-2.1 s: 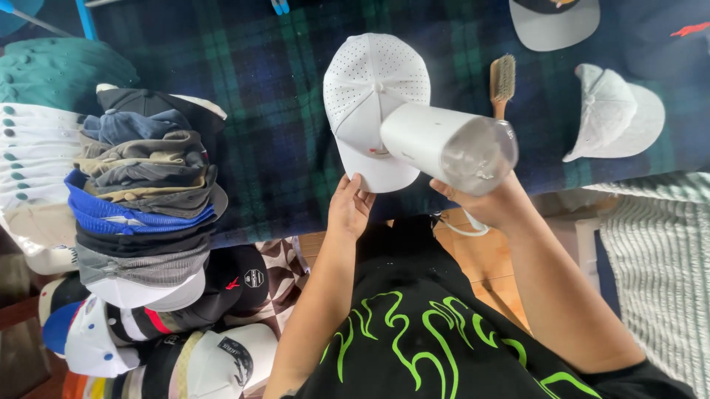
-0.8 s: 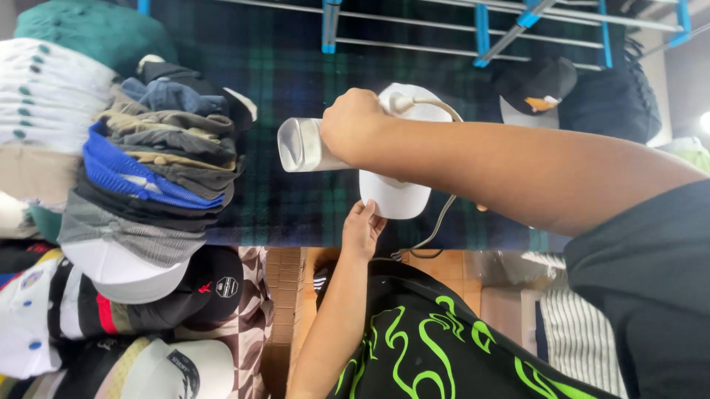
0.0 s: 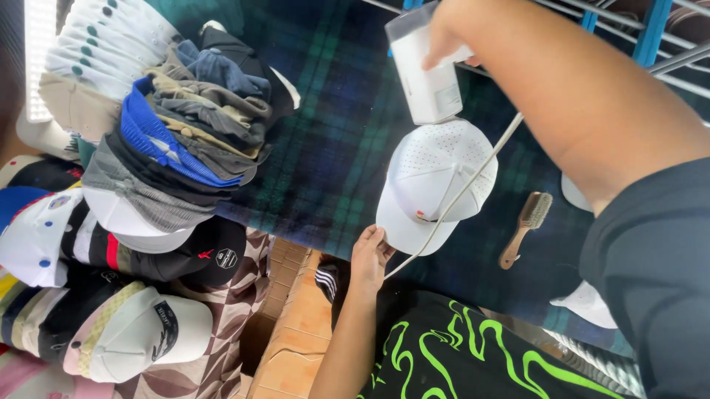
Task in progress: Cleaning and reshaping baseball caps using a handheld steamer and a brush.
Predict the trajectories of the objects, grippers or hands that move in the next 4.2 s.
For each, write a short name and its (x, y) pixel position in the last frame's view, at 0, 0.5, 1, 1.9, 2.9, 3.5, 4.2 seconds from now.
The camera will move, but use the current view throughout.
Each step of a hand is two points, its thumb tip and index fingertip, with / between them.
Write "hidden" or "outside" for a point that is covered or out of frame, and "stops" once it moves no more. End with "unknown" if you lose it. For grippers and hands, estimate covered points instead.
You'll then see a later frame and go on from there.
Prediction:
white baseball cap with rooster logo: (437, 186) (429, 188) (422, 186) (420, 187) (433, 181) (476, 197) outside
white handheld steamer: (427, 69) (532, 101) (545, 206) (520, 158) stops
left hand: (381, 229)/(383, 227) (385, 215)/(385, 213) (393, 210)/(387, 211) (388, 221)/(378, 219) (391, 190)/(388, 184) (415, 220)/(422, 209) outside/(706, 286)
right hand: (422, 66)/(454, 42) (536, 106)/(541, 132) (523, 225)/(519, 234) (499, 180)/(507, 178) (452, 234)/(459, 220) (503, 264)/(504, 242) outside

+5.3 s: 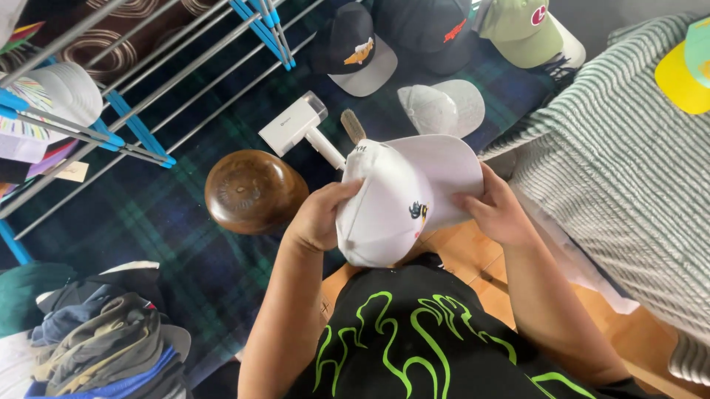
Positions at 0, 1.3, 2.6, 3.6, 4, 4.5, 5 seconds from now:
white baseball cap with rooster logo: (399, 196) (516, 103) (510, 48) (525, 42) stops
gray baseball cap with white lettering: (440, 109) (440, 109) (440, 109) (441, 102) (408, 104) (305, 203) (228, 185)
left hand: (359, 181)/(376, 194) (505, 115)/(505, 98) (487, 42)/(478, 49) (409, 106)/(396, 115) (345, 125)/(363, 114) (236, 199)/(258, 189) (157, 211)/(164, 205)
right hand: (457, 198)/(453, 169) (558, 111)/(551, 107) (548, 58)/(552, 67) (464, 94)/(460, 96) (444, 90)/(436, 88) (346, 164)/(340, 161) (283, 154)/(286, 152)

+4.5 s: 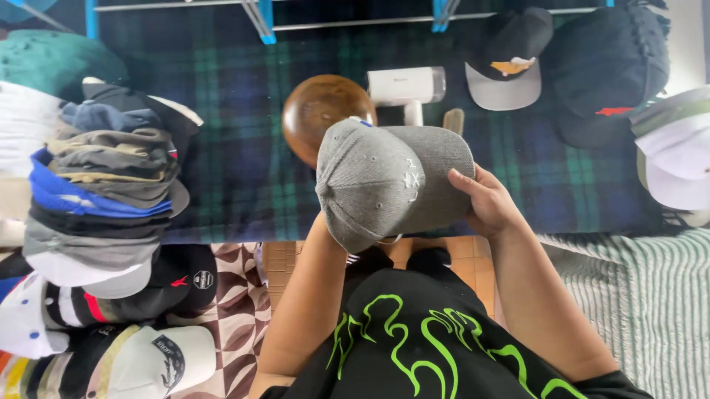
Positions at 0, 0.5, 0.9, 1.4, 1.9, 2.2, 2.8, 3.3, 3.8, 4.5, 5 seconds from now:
gray baseball cap with white lettering: (390, 181) (330, 108) (349, 125) (346, 130) (344, 134) (342, 134) (335, 138) (331, 138) (326, 135) (315, 132) (317, 128)
left hand: (331, 129)/(352, 132) (247, 83)/(255, 81) (278, 109)/(282, 109) (282, 115)/(285, 111) (270, 113)/(278, 97) (272, 121)/(271, 105) (295, 153)/(279, 149) (294, 154)/(275, 140) (277, 122)/(276, 101) (277, 115)/(274, 95) (275, 130)/(273, 105)
right hand: (448, 171)/(444, 164) (393, 115)/(394, 114) (410, 141)/(413, 140) (402, 156)/(401, 155) (390, 177)/(392, 173) (388, 173)/(410, 154) (366, 106)/(359, 84) (373, 118)/(368, 95) (368, 140)/(379, 121) (351, 110)/(354, 88) (352, 120)/(357, 91)

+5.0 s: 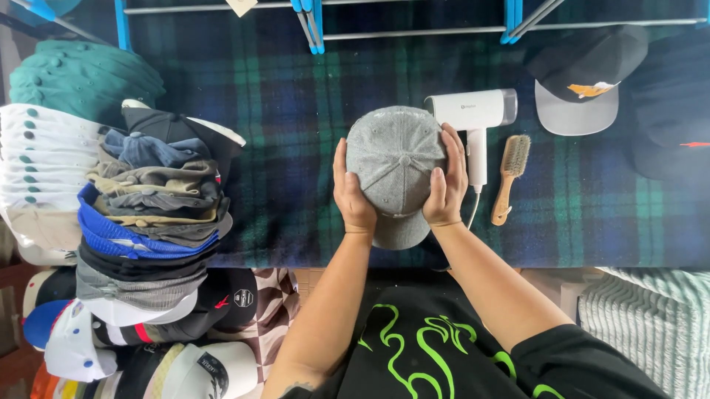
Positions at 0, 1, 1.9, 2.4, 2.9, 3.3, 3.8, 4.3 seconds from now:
left hand: (346, 173)/(342, 141) (340, 189)/(329, 177) (347, 135)/(367, 117) (339, 140)/(362, 124) (340, 170)/(346, 150) (363, 211)/(362, 205) (372, 221)/(369, 216) (392, 240)/(384, 231)
right hand: (439, 169)/(443, 132) (459, 185)/(468, 171) (437, 140)/(430, 118) (441, 144)/(432, 122) (458, 166)/(450, 140) (437, 205)/(442, 191) (430, 212)/(430, 208) (513, 190)/(525, 172)

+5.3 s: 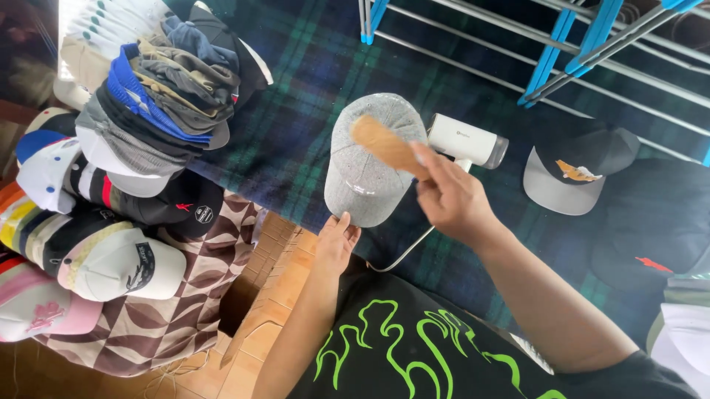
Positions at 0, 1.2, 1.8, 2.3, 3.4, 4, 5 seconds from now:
wooden bristle brush: (397, 152) (367, 164) (406, 137) (470, 127) (412, 83) (330, 114) (367, 72)
left hand: (346, 208)/(348, 210) (345, 211)/(346, 212) (345, 210)/(341, 203) (339, 200)/(334, 195) (329, 199)/(331, 192) (326, 201)/(331, 195) (319, 203)/(327, 197)
right hand: (422, 181)/(414, 145) (407, 165)/(383, 166) (436, 159)/(422, 145) (476, 160)/(479, 139) (439, 99)/(427, 81) (356, 108)/(346, 108) (365, 87)/(379, 53)

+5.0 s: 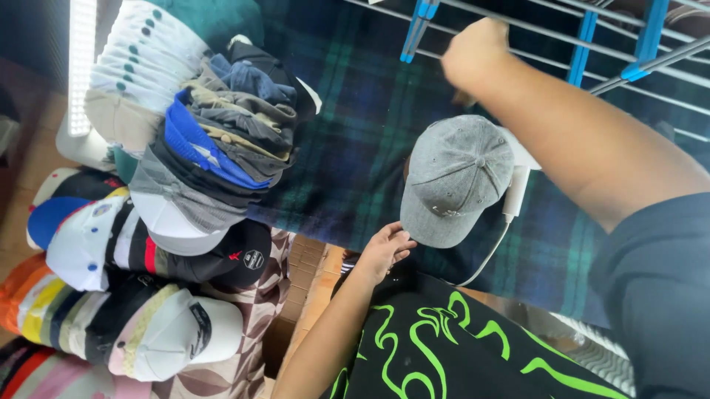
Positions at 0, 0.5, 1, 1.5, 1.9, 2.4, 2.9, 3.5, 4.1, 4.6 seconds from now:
gray baseball cap with white lettering: (456, 180) (451, 178) (445, 174) (443, 172) (454, 177) (451, 175) (455, 173) (459, 168) (451, 175) (451, 173)
wooden bristle brush: (460, 98) (532, 134) (537, 211) (536, 219) (485, 248) (468, 241) (429, 230) (401, 209) (461, 246) (441, 235)
left hand: (406, 233)/(404, 224) (402, 220)/(402, 214) (398, 212)/(398, 209) (412, 241)/(405, 232) (408, 231)/(415, 232) (381, 215)/(403, 219) (380, 207)/(405, 217) (366, 208)/(403, 221) stops
right hand: (462, 113)/(469, 78) (553, 140)/(548, 136) (549, 246)/(549, 228) (527, 257)/(544, 236) (482, 276)/(489, 263) (467, 270)/(472, 253) (450, 266)/(437, 242) (419, 232)/(408, 217) (468, 276)/(464, 274) (447, 261)/(450, 249)

